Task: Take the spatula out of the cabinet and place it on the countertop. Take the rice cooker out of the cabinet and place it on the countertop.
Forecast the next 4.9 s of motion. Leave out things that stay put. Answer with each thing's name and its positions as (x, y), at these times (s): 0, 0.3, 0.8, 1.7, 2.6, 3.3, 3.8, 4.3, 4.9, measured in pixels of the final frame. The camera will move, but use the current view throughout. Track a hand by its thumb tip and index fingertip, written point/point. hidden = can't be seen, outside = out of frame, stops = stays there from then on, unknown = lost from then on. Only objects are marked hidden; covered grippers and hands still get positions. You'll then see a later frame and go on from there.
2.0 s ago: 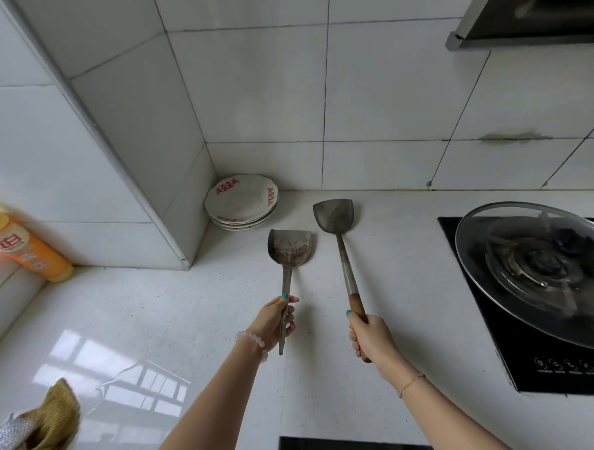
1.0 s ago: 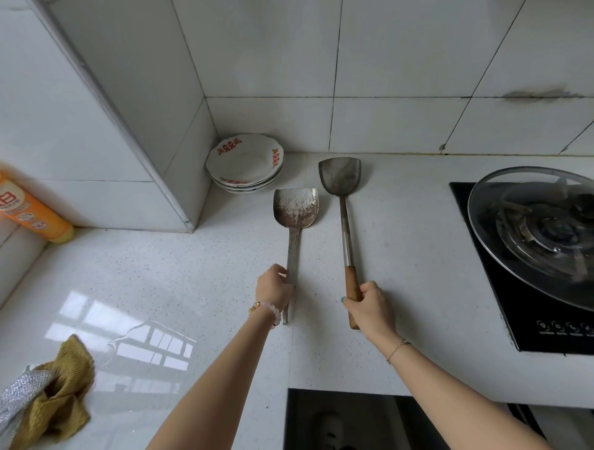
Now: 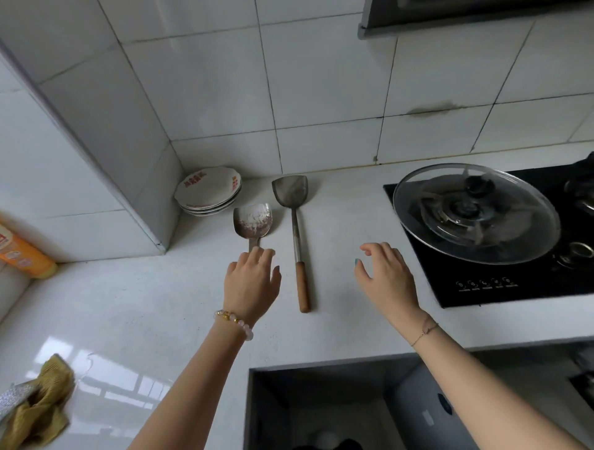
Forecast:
grey cabinet door with vent holes: (432, 408) (432, 408) (432, 408) (445, 449) (518, 395) outside stops
grey cabinet door with vent holes: (585, 385) (585, 385) (585, 385) (585, 385) (585, 385) (585, 385) outside outside (590, 384)
left hand: (275, 268)/(269, 256) (357, 299)/(343, 282) outside/(543, 419) outside outside outside outside outside outside
right hand: (359, 261)/(364, 251) (443, 293)/(439, 278) outside outside outside outside outside outside outside

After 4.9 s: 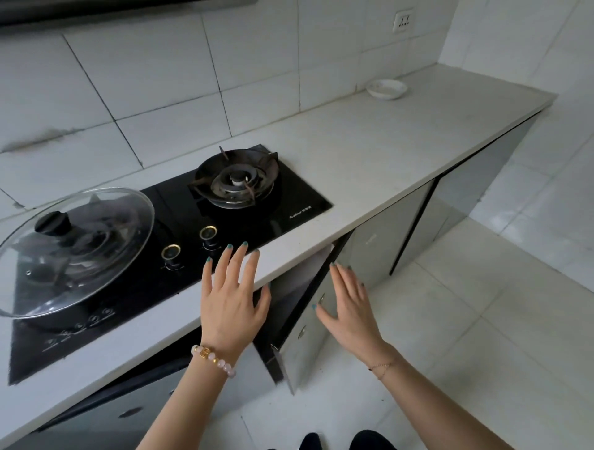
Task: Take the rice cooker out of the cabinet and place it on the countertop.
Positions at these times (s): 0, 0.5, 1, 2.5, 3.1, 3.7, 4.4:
grey cabinet door with vent holes: (308, 325) (303, 311) stops
plain grey cabinet door with black trim: (492, 167) (492, 167) (492, 167) (492, 167) (492, 167) (492, 167) (510, 156)
left hand: (266, 284)/(252, 257) (347, 240)/(335, 211) (551, 194)/(536, 164) (558, 96)/(547, 85) (561, 101)/(546, 91) (553, 87)/(537, 78) (557, 101)/(542, 91)
right hand: (314, 301)/(332, 263) (380, 239)/(395, 206) (589, 200)/outside (582, 105)/(585, 92) (564, 108)/(552, 99) (524, 128)/(511, 135) (530, 130)/(512, 140)

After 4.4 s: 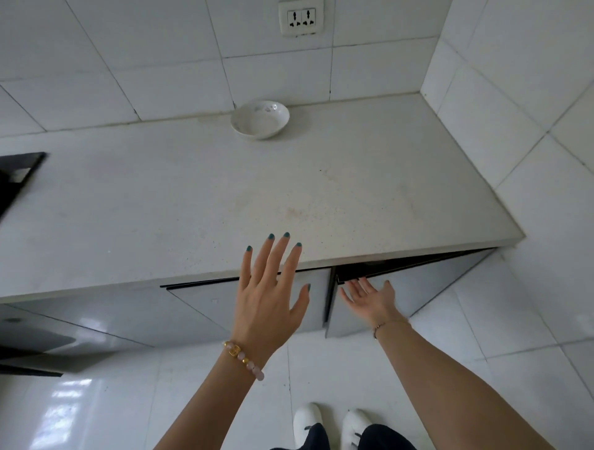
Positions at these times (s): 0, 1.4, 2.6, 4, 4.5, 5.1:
plain grey cabinet door with black trim: (404, 292) (464, 345) (487, 318) stops
white and purple rice cooker: hidden (399, 262) (399, 262) (399, 262) (389, 249) (395, 263)
left hand: (303, 280)/(294, 245) (469, 436)/(432, 371) (447, 434)/(419, 379) (387, 288)/(374, 270) unknown
right hand: (383, 280)/(357, 279) (560, 441)/(564, 432) (494, 413)/(515, 362) (396, 277)/(408, 261) (417, 249)/(409, 239) (421, 263)/(414, 252)

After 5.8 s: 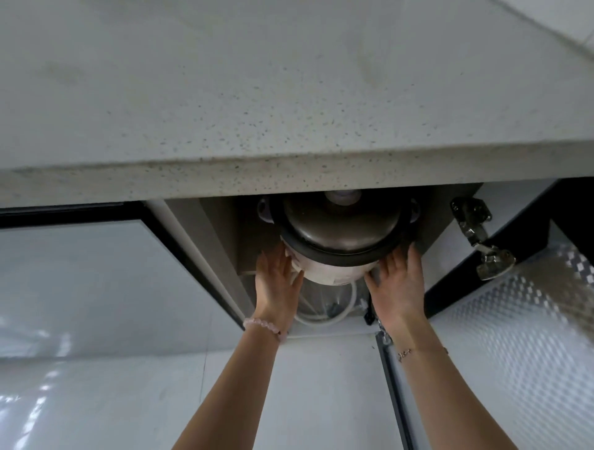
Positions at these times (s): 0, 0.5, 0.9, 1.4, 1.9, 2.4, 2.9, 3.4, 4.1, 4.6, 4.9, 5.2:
white and purple rice cooker: (338, 237) (333, 236) (338, 241) (337, 244) (323, 259) (301, 285) (304, 313) (295, 423) hidden hidden hidden hidden
left hand: (271, 250)/(288, 242) (242, 227)/(262, 216) (247, 250)/(266, 232) (268, 254)/(272, 253) (241, 288)/(251, 284) (229, 337)/(233, 330) (216, 342)/(230, 339) (151, 419)/(174, 424) unknown
right hand: (406, 243)/(387, 231) (379, 246)/(384, 232) (384, 250)/(394, 230) (423, 258)/(398, 246) (429, 287)/(387, 275) (438, 268)/(390, 264) (387, 289)/(381, 279) (426, 372)/(414, 357) unknown

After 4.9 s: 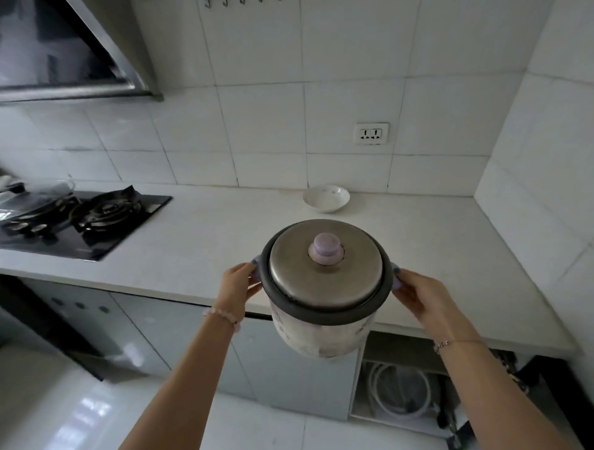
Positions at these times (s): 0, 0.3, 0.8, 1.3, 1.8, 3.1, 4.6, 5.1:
plain grey cabinet door with black trim: (529, 418) (529, 418) (529, 418) (529, 418) (529, 418) (529, 418) outside outside
white and purple rice cooker: (325, 286) (299, 245) (290, 223) (293, 223) stops
left hand: (256, 266)/(258, 274) (244, 227)/(250, 224) (246, 213)/(248, 210) (250, 213)/(255, 212) (238, 208)/(241, 205) (417, 402)/(402, 338) (288, 404)/(275, 344) (179, 404)/(155, 353)
right hand: (395, 272)/(391, 270) (363, 239)/(359, 235) (343, 222)/(338, 215) (343, 221)/(344, 218) (344, 213)/(349, 209) outside (349, 409)/(376, 350) (269, 377)/(291, 311)

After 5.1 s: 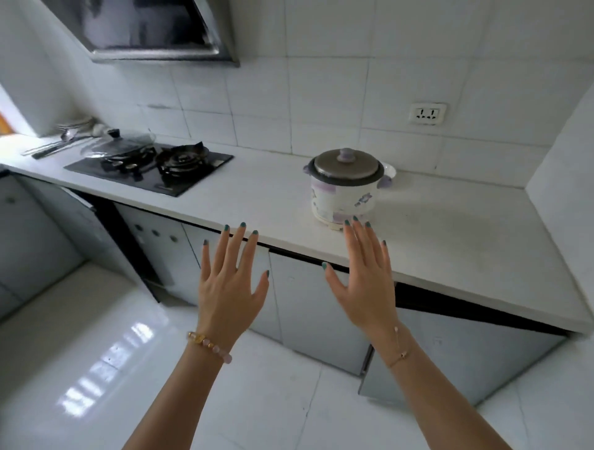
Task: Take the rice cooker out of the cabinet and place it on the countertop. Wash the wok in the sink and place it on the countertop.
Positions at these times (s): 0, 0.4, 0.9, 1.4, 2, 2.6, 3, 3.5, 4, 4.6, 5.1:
left hand: (264, 269)/(250, 235) (154, 264)/(136, 239) (24, 226)/(1, 204) outside outside outside outside outside outside outside outside
right hand: (327, 262)/(348, 222) (221, 232)/(233, 200) (77, 198)/(87, 172) (8, 186)/(15, 166) outside outside outside outside outside outside outside

